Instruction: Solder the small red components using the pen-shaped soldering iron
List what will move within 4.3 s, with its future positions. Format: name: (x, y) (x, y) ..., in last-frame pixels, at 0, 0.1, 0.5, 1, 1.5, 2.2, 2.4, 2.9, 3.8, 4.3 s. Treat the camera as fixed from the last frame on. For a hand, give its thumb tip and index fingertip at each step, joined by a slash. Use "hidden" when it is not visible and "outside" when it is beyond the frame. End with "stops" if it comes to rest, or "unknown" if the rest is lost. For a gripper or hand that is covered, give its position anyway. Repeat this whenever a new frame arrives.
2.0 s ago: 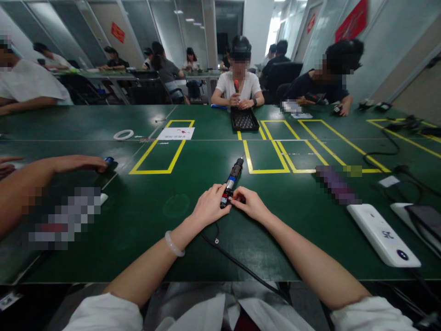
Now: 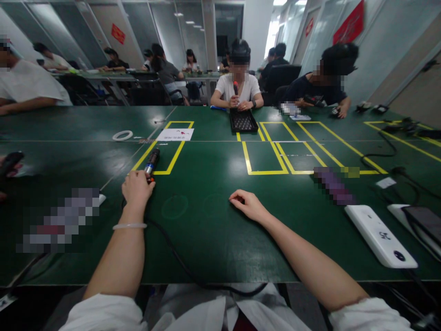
black and blue pen-shaped corded tool: (151, 166) (151, 166) (148, 169) (148, 169) (148, 169) (148, 169) (148, 169) (148, 169) (161, 168) (219, 175)
small red component: hidden hidden (170, 171) (229, 193) stops
left hand: (155, 181)/(150, 176) (155, 180)/(150, 179) (171, 173)/(171, 172) (230, 194)/(229, 192) (232, 197)/(231, 194) (231, 198)/(233, 195) (230, 197)/(232, 195) (210, 187)/(210, 185) (172, 184)/(160, 175) (219, 198)/(217, 179)
right hand: (232, 201)/(230, 202) (232, 201)/(230, 202) (232, 201)/(230, 202) (232, 199)/(230, 193) (231, 200)/(232, 196) stops

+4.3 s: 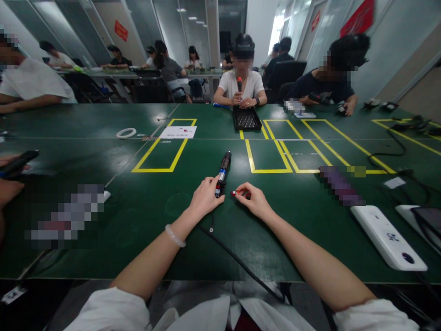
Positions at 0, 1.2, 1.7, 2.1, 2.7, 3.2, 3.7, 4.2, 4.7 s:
black and blue pen-shaped corded tool: (223, 173) (238, 176) (187, 164) (149, 166) (146, 167) stops
small red component: (234, 193) (233, 196) hidden hidden hidden (193, 171) (230, 195) stops
left hand: (222, 196)/(220, 177) (234, 198)/(234, 180) (188, 179)/(183, 167) (154, 179)/(145, 170) (149, 181)/(139, 180) (194, 174)/(192, 172) (230, 202)/(231, 194) stops

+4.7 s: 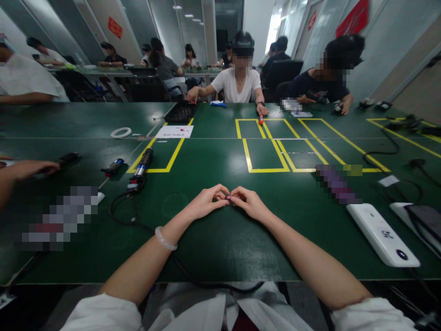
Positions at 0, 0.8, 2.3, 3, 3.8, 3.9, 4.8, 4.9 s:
black and blue pen-shaped corded tool: (141, 170) (141, 170) (228, 178) (230, 178) (188, 165) (177, 164) (154, 164) (153, 164)
left hand: (229, 202)/(231, 196) (212, 184)/(214, 179) (228, 200)/(227, 180) (233, 200)/(230, 180) (188, 181)/(185, 167) (179, 179)/(173, 167) (156, 180)/(151, 178) (155, 178)/(151, 178)

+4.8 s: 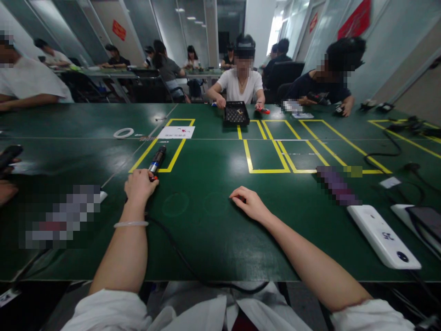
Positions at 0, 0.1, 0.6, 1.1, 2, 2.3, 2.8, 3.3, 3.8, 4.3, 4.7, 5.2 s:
black and blue pen-shaped corded tool: (156, 164) (155, 164) (154, 167) (154, 167) (154, 167) (154, 167) (154, 167) (154, 165) (165, 166) (218, 175) (227, 179) (227, 179)
small red component: hidden hidden (217, 185) (229, 197) (230, 197) stops
left hand: (158, 179)/(153, 178) (157, 177)/(152, 178) (217, 189)/(221, 184) (229, 199)/(230, 196) (230, 199)/(230, 196) (230, 201)/(231, 194) (227, 196)/(227, 192) (162, 180)/(150, 173) (172, 183)/(163, 174) (221, 196)/(217, 179) (228, 202)/(227, 182) (228, 201)/(227, 183)
right hand: (234, 199)/(230, 200) (234, 199)/(230, 200) (234, 199)/(229, 195) (231, 202)/(230, 197) (231, 201)/(230, 198) (231, 198)/(231, 194) (231, 199)/(231, 195) (232, 199)/(233, 195) (232, 197)/(231, 194) (235, 196)/(235, 192) (236, 197)/(237, 196) (235, 198)/(235, 197)

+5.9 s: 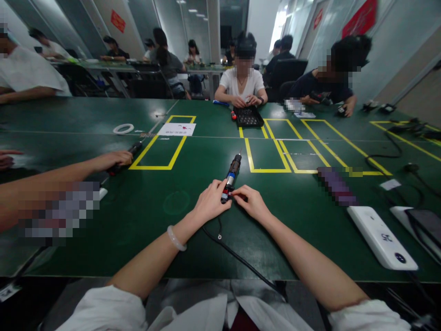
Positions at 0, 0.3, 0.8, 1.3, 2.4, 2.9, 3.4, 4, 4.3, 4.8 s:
black and blue pen-shaped corded tool: (231, 177) (231, 178) (230, 176) (173, 163) hidden (136, 167) stops
small red component: (230, 195) (230, 194) hidden hidden hidden (218, 181) (229, 194) stops
left hand: (230, 200)/(229, 181) (232, 200)/(229, 182) (228, 194)/(226, 177) (176, 175)/(168, 166) unknown

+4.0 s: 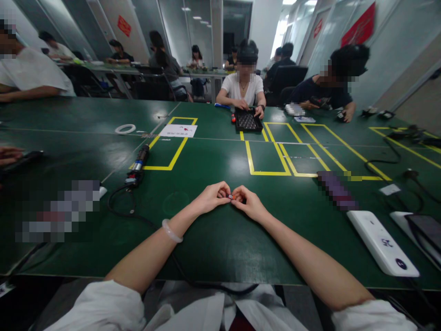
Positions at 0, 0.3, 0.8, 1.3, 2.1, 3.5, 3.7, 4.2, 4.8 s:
black and blue pen-shaped corded tool: (138, 165) (138, 165) (138, 165) (138, 165) (138, 165) (218, 171) (234, 177) stops
left hand: (231, 201)/(231, 196) (231, 201)/(231, 196) (232, 201)/(231, 196) (234, 197)/(234, 194) (220, 183)/(221, 181) (218, 191)/(215, 175) (231, 199)/(230, 182) (232, 201)/(232, 183) (235, 198)/(235, 180)

